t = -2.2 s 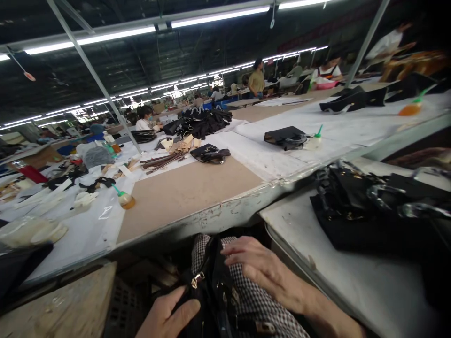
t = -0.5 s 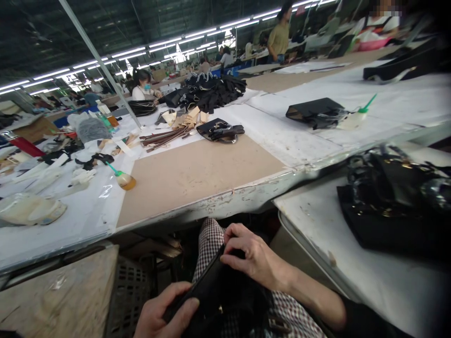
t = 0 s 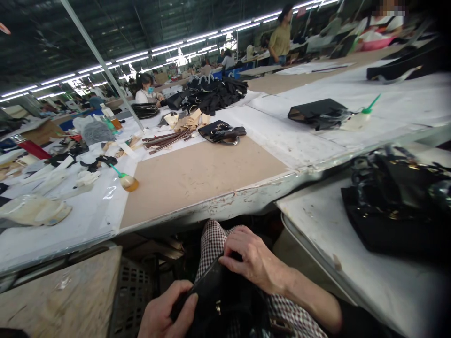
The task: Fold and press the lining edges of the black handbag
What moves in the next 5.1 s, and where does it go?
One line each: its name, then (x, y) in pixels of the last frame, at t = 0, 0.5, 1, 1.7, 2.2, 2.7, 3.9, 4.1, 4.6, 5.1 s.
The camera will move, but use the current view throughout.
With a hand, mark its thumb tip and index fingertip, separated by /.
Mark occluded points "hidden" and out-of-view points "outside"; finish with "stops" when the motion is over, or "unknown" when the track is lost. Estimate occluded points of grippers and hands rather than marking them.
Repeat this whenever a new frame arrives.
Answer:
black handbag with gold hardware: (224, 302) (237, 300) (236, 284) (234, 286) (228, 295) (227, 295) (281, 328) (279, 327) (263, 315) (258, 313)
left hand: (195, 297)/(196, 297) (216, 269)/(209, 290) (207, 271)/(199, 288) (235, 252)/(227, 265) (204, 270)/(192, 292) (196, 319)/(205, 270) (215, 301)/(214, 296) (232, 308)/(245, 289) (237, 292)/(235, 283) (241, 294)/(231, 291)
right hand: (219, 259)/(230, 261) (230, 266)/(237, 263) (237, 250)/(244, 251) (238, 247)/(245, 251) (237, 247)/(243, 253) (235, 247)/(240, 251) outside/(295, 266) (333, 330)/(293, 274) (291, 316)/(288, 313) (288, 306)/(287, 320)

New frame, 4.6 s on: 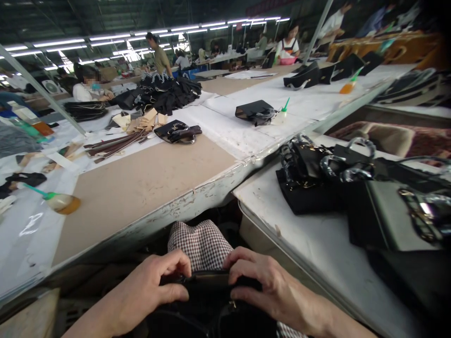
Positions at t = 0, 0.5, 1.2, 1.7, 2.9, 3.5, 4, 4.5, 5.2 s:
black handbag with gold hardware: (210, 306) (207, 305) (212, 303) (224, 310) (218, 321) (220, 294) (175, 294) (183, 337) (192, 289)
left hand: (186, 293)/(186, 285) (192, 293)/(182, 293) (192, 274)/(178, 274) (198, 282)/(190, 292) (206, 294)/(207, 282) (189, 271)/(185, 276) (173, 292)/(162, 297) (167, 301)/(141, 314) (168, 282)/(168, 286)
right hand: (233, 296)/(231, 294) (230, 287)/(232, 299) (231, 277)/(228, 271) (247, 290)/(242, 296) (223, 303)/(222, 298) (212, 277)/(195, 268) unknown

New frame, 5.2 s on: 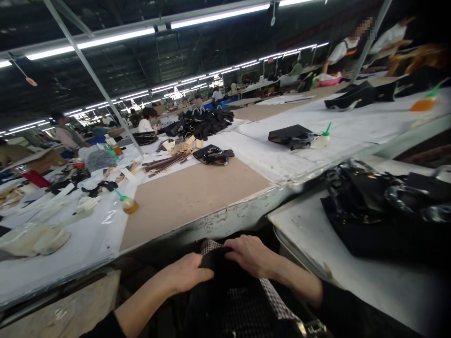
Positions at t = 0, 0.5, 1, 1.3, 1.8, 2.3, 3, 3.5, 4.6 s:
black handbag with gold hardware: (229, 293) (221, 298) (219, 299) (216, 302) (212, 304) (210, 310) (210, 315) (207, 312) (209, 321)
left hand: (209, 279)/(209, 283) (208, 294)/(204, 306) (209, 269)/(204, 280) (197, 298)/(200, 295) (189, 317)/(190, 312) (186, 309)/(186, 326) (169, 290)/(171, 280) (176, 294)/(178, 316) (163, 325)/(168, 320)
right hand: (228, 255)/(226, 256) (212, 266)/(210, 270) (210, 261)/(212, 269) (209, 260)/(211, 270) (207, 256)/(203, 263) (205, 260)/(210, 269) (204, 262)/(206, 271) (204, 261)/(206, 269) (203, 262)/(202, 269)

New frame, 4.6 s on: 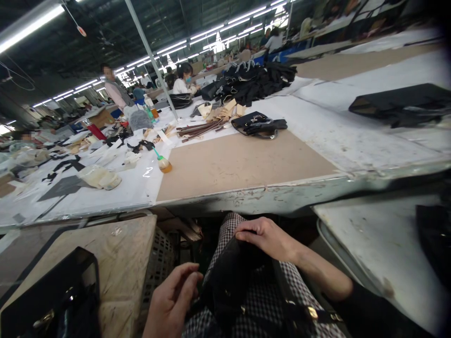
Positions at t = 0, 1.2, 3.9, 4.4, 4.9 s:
black handbag with gold hardware: (238, 286) (237, 280) (245, 278) (212, 314) outside
left hand: (197, 275)/(199, 270) (210, 282)/(214, 293) (213, 293)/(219, 272) (198, 278)/(194, 282) outside

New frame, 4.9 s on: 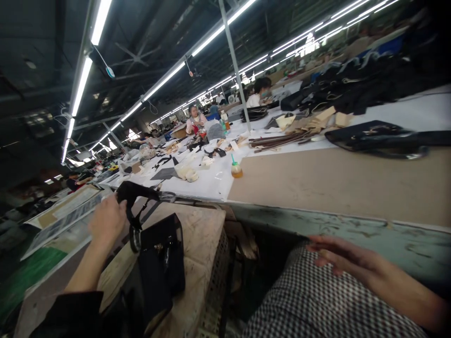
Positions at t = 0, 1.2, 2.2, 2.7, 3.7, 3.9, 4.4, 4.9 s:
black handbag with gold hardware: (133, 208) (154, 206) hidden hidden hidden hidden hidden hidden
black handbag with gold hardware: (161, 263) (267, 247) (336, 334) (333, 333) outside outside outside outside
left hand: (130, 203)/(126, 199) (255, 201)/(257, 199) (321, 262)/(333, 271) (300, 261)/(294, 265) (309, 266)/(320, 273) (310, 272)/(319, 275) (313, 274)/(320, 278) (326, 278)/(324, 288)

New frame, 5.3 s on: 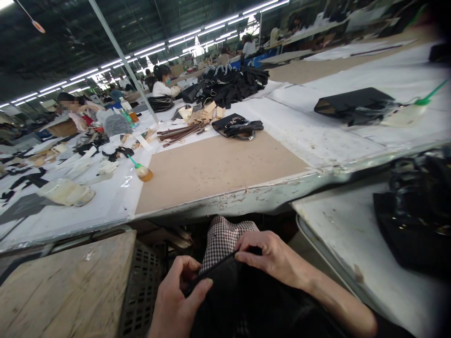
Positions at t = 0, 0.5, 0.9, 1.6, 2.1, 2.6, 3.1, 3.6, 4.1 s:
black handbag with gold hardware: (240, 300) (240, 301) (243, 303) (236, 310) (247, 314) (263, 301) (262, 307) (267, 312) (261, 298)
left hand: (207, 278)/(197, 279) (207, 281)/(199, 288) (208, 280)/(200, 279) (188, 303)/(194, 275) (208, 284)/(203, 296) (242, 276)/(244, 264) (234, 272)/(230, 264) (226, 284)/(255, 258) (245, 272)/(247, 275)
right hand: (237, 255)/(243, 259) (236, 256)/(241, 259) (237, 261)/(231, 252) (240, 265)/(237, 269) (242, 272)/(238, 275) (256, 262)/(246, 244) outside/(299, 280) outside/(298, 296) (283, 313)/(287, 307)

